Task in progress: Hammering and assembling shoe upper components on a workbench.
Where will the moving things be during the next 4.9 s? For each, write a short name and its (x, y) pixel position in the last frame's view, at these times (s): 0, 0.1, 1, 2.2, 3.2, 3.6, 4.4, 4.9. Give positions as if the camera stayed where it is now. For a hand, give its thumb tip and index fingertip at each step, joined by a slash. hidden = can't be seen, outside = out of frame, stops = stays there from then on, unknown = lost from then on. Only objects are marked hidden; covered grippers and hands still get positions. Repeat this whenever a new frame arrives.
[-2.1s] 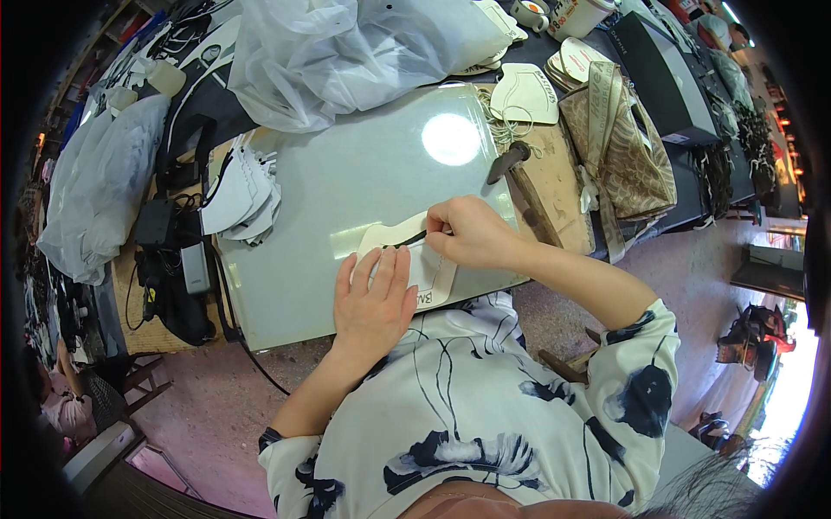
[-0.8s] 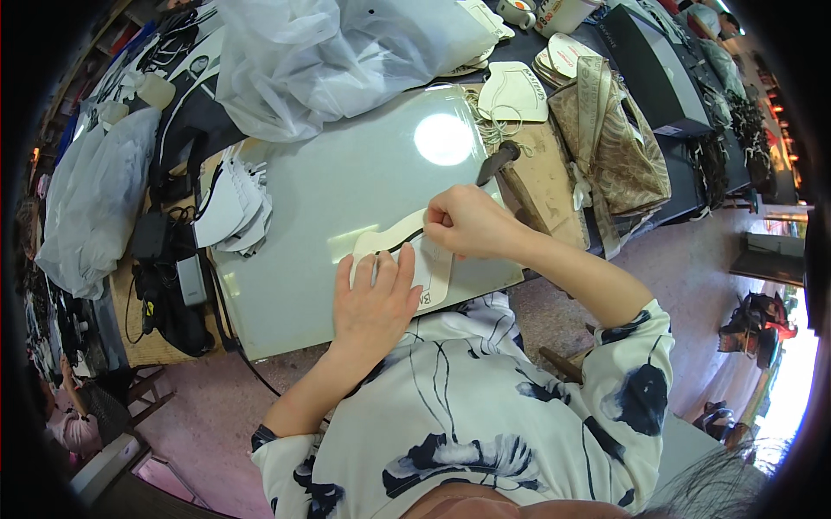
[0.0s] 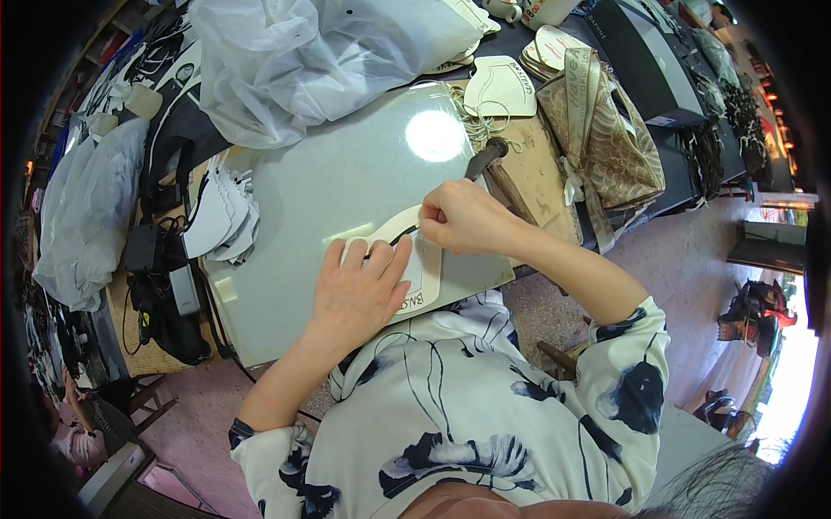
wooden-handled hammer: (508, 188) (508, 188) (508, 188) (508, 188) (488, 233) (496, 238) (490, 243) (500, 236)
left hand: (400, 284)/(405, 240) (401, 284)/(407, 238) (408, 276)/(416, 231) (396, 259)/(407, 243) (403, 270)/(408, 245) (402, 269)/(404, 248) (399, 280)/(401, 255) (397, 281)/(403, 249)
right hand: (431, 221)/(434, 227) (432, 221)/(436, 228) (460, 253)/(433, 227) (456, 269)/(426, 237) (448, 247)/(468, 232) (447, 250)/(467, 236) (444, 250)/(465, 241) (440, 249)/(466, 236)

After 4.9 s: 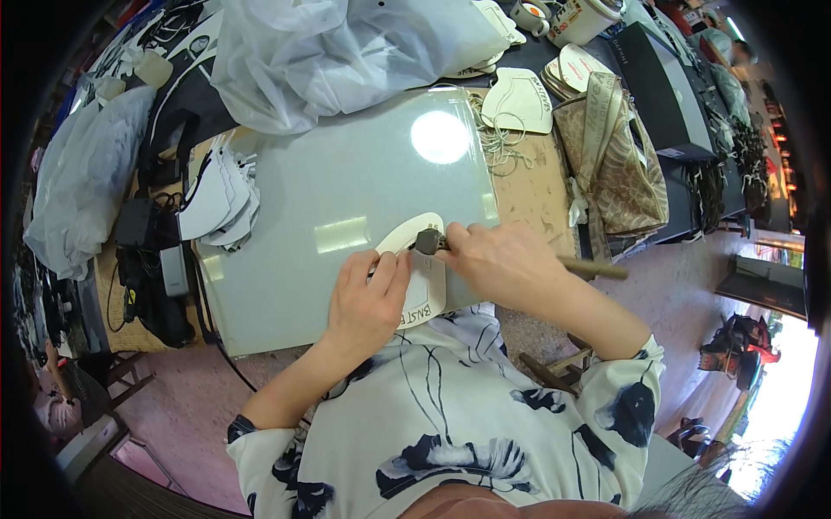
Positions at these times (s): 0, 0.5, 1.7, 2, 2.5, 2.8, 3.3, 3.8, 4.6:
wooden-handled hammer: (509, 256) (501, 257) (493, 262) (486, 262) (491, 268) (484, 268) (484, 272) (483, 276) (474, 280)
white shoe upper piece with black trim: (415, 278) (415, 279) (410, 281) (411, 282) (408, 285) (412, 285) (408, 288) (406, 291) (399, 295)
left hand: (393, 285)/(404, 253) (397, 277)/(401, 254) (385, 289)/(388, 265) (387, 291)/(391, 268) (379, 287)/(386, 271) (384, 295)/(387, 274) (375, 293)/(380, 278) (379, 296)/(381, 279) (372, 307)/(370, 294)
right hand: (442, 258)/(469, 247) (438, 263)/(463, 249) (429, 268)/(458, 256) (433, 264)/(455, 249) (427, 271)/(454, 261) (425, 273)/(452, 259) (422, 280)/(448, 265) (425, 281)/(444, 269) (418, 288)/(435, 275)

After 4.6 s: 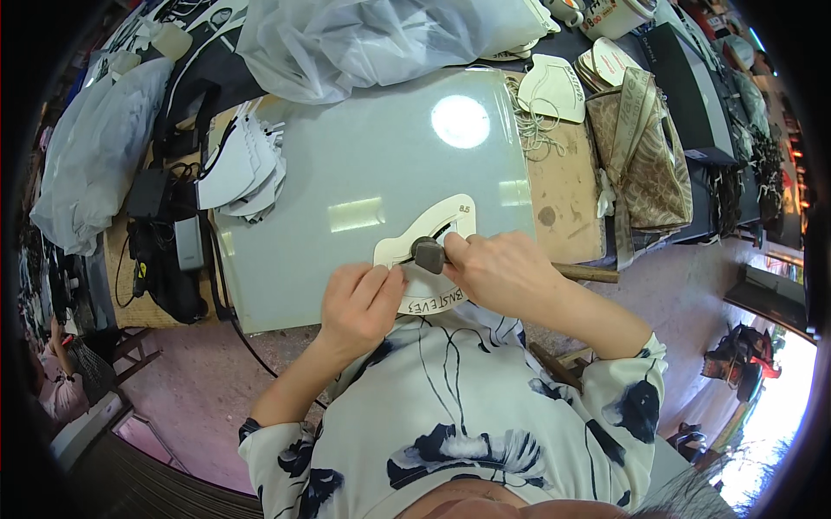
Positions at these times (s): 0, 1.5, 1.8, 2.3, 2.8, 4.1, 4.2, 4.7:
wooden-handled hammer: (504, 263) (491, 266) (493, 267) (523, 247) (530, 237) (492, 161) (491, 161) (501, 168)
left hand: (398, 286)/(398, 272) (394, 283)/(391, 273) (395, 281)/(395, 273) (394, 281)/(399, 265) (393, 283)/(397, 265) outside outside outside
right hand: (447, 268)/(466, 256) (433, 276)/(450, 263) (432, 273)/(450, 256) (469, 243)/(489, 229) (475, 229)/(497, 219) (457, 146)/(470, 124) (460, 152)/(472, 128) (468, 249)/(486, 213)

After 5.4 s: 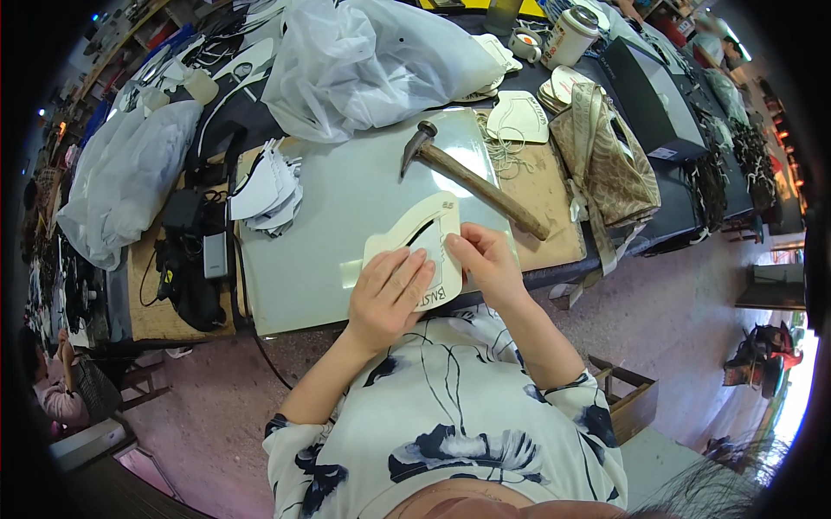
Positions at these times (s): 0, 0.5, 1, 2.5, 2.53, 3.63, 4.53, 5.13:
cream lettered cardboard template: (415, 256) (408, 232) (391, 218) (398, 223) stops
white shoe upper piece with black trim: (422, 252) (415, 246) (393, 232) (412, 243) (412, 242) (282, 192) hidden hidden
stack of white black-trimmed shoe pieces: (266, 188) (266, 188) (266, 188) (266, 188) (266, 188) (273, 180) (275, 215) (289, 218)
left hand: (421, 293)/(428, 262) (410, 260)/(409, 237) (400, 247)/(400, 245) (399, 252)/(400, 245) (398, 252)/(400, 246) (288, 209)/(264, 180) (303, 250)/(253, 194) (304, 254)/(269, 201)
right hand: (449, 238)/(440, 242) (435, 265)/(429, 256) (427, 249)/(422, 238) (427, 222)/(408, 228) (426, 222)/(409, 226) (294, 189)/(300, 164) (301, 242)/(290, 186) (295, 252)/(280, 206)

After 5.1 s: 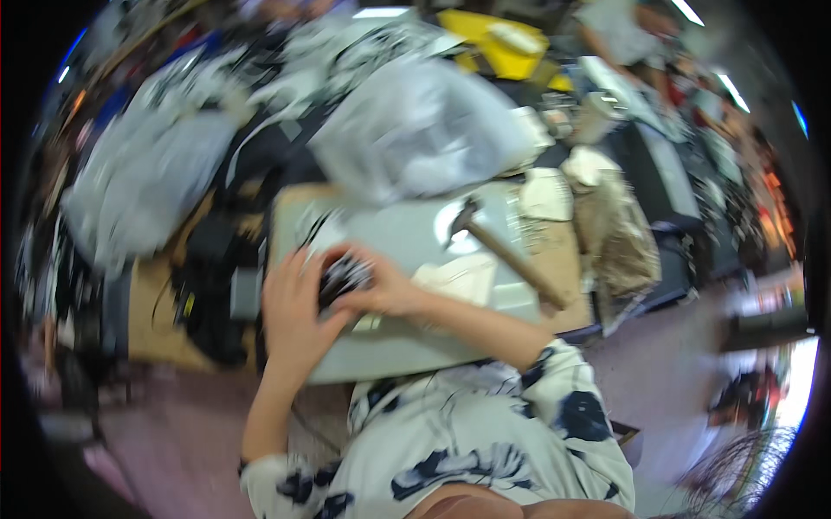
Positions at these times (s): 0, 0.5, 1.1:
left hand: (345, 310)/(318, 255) (308, 275)/(309, 269) (320, 270)/(326, 254)

